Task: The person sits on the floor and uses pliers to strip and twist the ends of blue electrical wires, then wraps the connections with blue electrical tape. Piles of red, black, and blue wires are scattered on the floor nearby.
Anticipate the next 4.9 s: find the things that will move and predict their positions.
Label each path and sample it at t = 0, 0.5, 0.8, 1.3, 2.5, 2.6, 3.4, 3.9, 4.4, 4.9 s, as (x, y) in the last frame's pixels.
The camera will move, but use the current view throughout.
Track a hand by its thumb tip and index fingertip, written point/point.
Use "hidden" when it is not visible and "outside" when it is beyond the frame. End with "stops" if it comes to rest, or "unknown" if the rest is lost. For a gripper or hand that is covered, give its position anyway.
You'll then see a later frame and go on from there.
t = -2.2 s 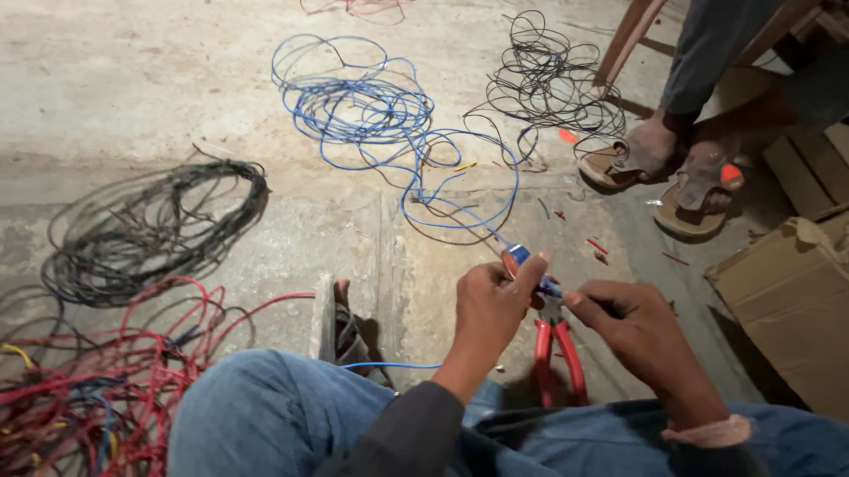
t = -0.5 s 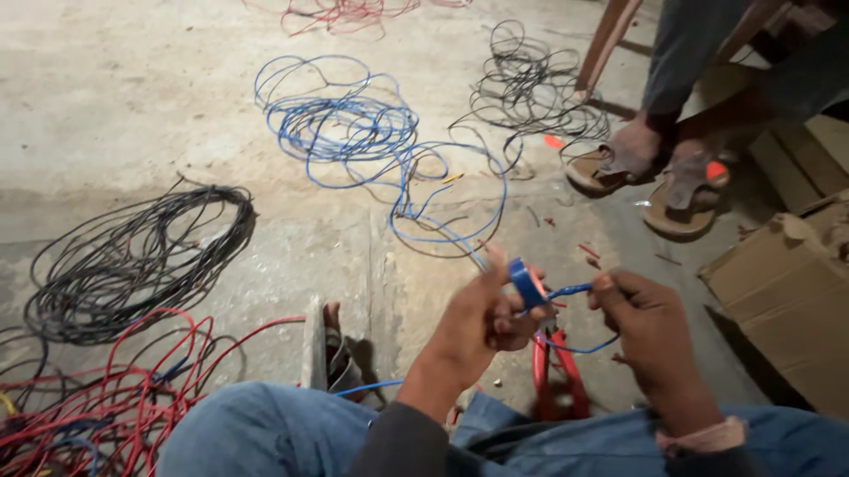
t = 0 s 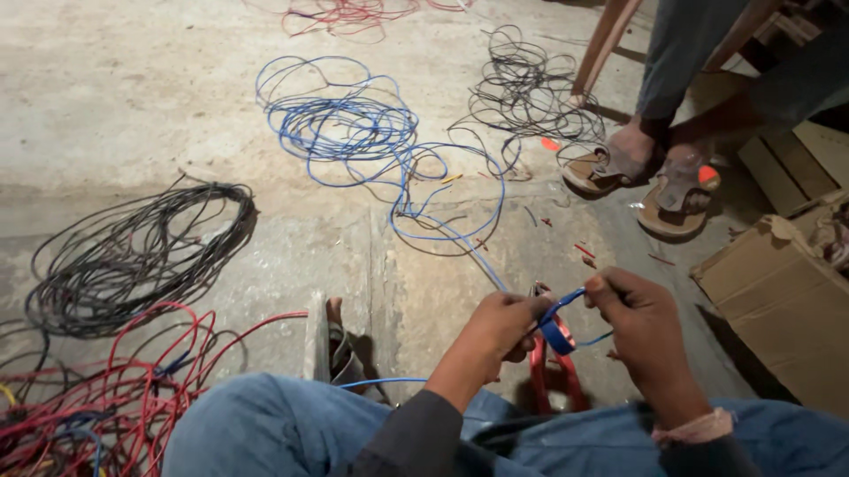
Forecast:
blue electrical tape roll with cardboard core: (557, 333) (534, 308) (556, 316) (570, 308) (548, 321) (545, 322) (555, 324) (554, 313) (553, 314) (521, 338)
spliced blue electrical wire: (566, 299) (552, 292) (557, 271) (543, 291) (545, 297) (543, 297) (545, 305) (544, 291) (525, 294) (522, 312)
left hand: (542, 296)/(537, 323) (512, 265)/(532, 316) (537, 283)/(540, 303) (530, 313)/(533, 303) (529, 294)/(520, 304) (522, 292)/(519, 299) (528, 316)/(523, 303) (524, 303)/(521, 305) (505, 298)/(502, 297) (503, 312)/(502, 307)
right hand: (587, 283)/(587, 303) (572, 282)/(572, 286) (549, 314)/(559, 299) (602, 299)/(576, 301) (538, 314)/(540, 306) (542, 318)/(532, 314) (528, 335)/(540, 314) (540, 318)/(556, 304) (567, 331)/(555, 326) (544, 320)/(537, 339)

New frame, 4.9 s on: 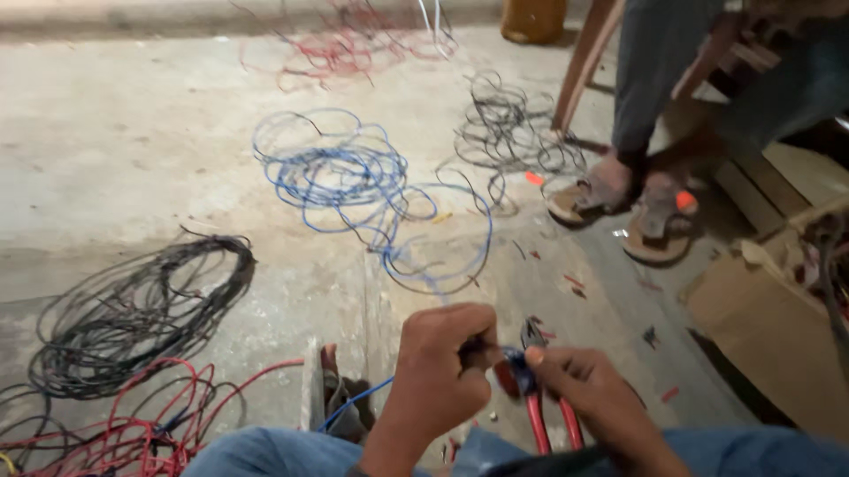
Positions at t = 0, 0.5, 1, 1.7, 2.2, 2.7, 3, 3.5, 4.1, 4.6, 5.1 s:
blue electrical tape roll with cardboard core: (515, 374) (525, 364) (530, 352) (517, 366) (531, 362) (512, 376) (513, 360) (549, 345) (524, 356) (544, 347) (516, 364)
spliced blue electrical wire: (505, 351) (523, 338) (503, 335) (516, 339) (514, 338) (506, 352) (513, 332) (512, 335) (517, 329) (510, 347) (508, 333)
left hand: (488, 352)/(485, 348) (504, 337)/(498, 334) (485, 342)/(483, 339) (506, 333)/(499, 333) (498, 339)/(494, 339) (493, 345)/(489, 339) (501, 325)/(487, 332) (493, 335)/(492, 329) (502, 325)/(494, 328) (485, 347)/(494, 338) (486, 335)/(480, 336)
right hand: (535, 354)/(530, 374) (530, 352)/(535, 351) (544, 357)/(533, 363) (531, 365)/(552, 352) (531, 367)/(531, 366) (527, 378)/(510, 365) (530, 354)/(562, 339) (570, 346)/(547, 345) (536, 349)/(554, 335) (569, 362)/(545, 338) (517, 373)/(513, 365)

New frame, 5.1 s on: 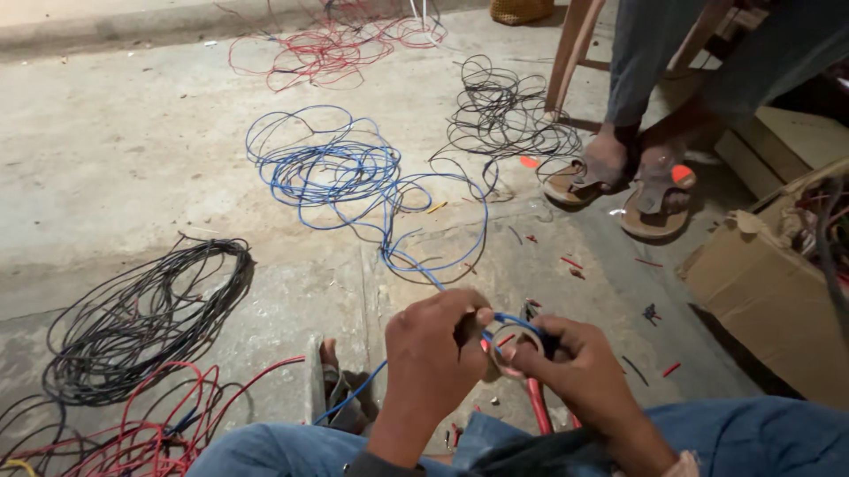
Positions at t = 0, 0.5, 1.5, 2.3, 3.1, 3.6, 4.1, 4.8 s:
blue electrical tape roll with cardboard core: (516, 348) (530, 301) (535, 343) (498, 304) (454, 293) (403, 299) (345, 306) (345, 306)
spliced blue electrical wire: (504, 318) (508, 316) (522, 325) (515, 325) (499, 332) (507, 327) (512, 329) (507, 315)
left hand: (482, 322)/(476, 323) (500, 313)/(512, 335) (529, 327)/(535, 332) (519, 293)/(508, 319) (490, 304)/(463, 279) (489, 297)/(463, 269) (505, 344)/(501, 317) (507, 318)/(496, 314)
right hand: (518, 357)/(514, 350) (532, 356)/(533, 314) (559, 325)/(533, 334) (540, 332)/(527, 330) (533, 343)/(535, 354) (548, 335)/(539, 345) (531, 325)/(565, 326) (524, 331)/(513, 330)

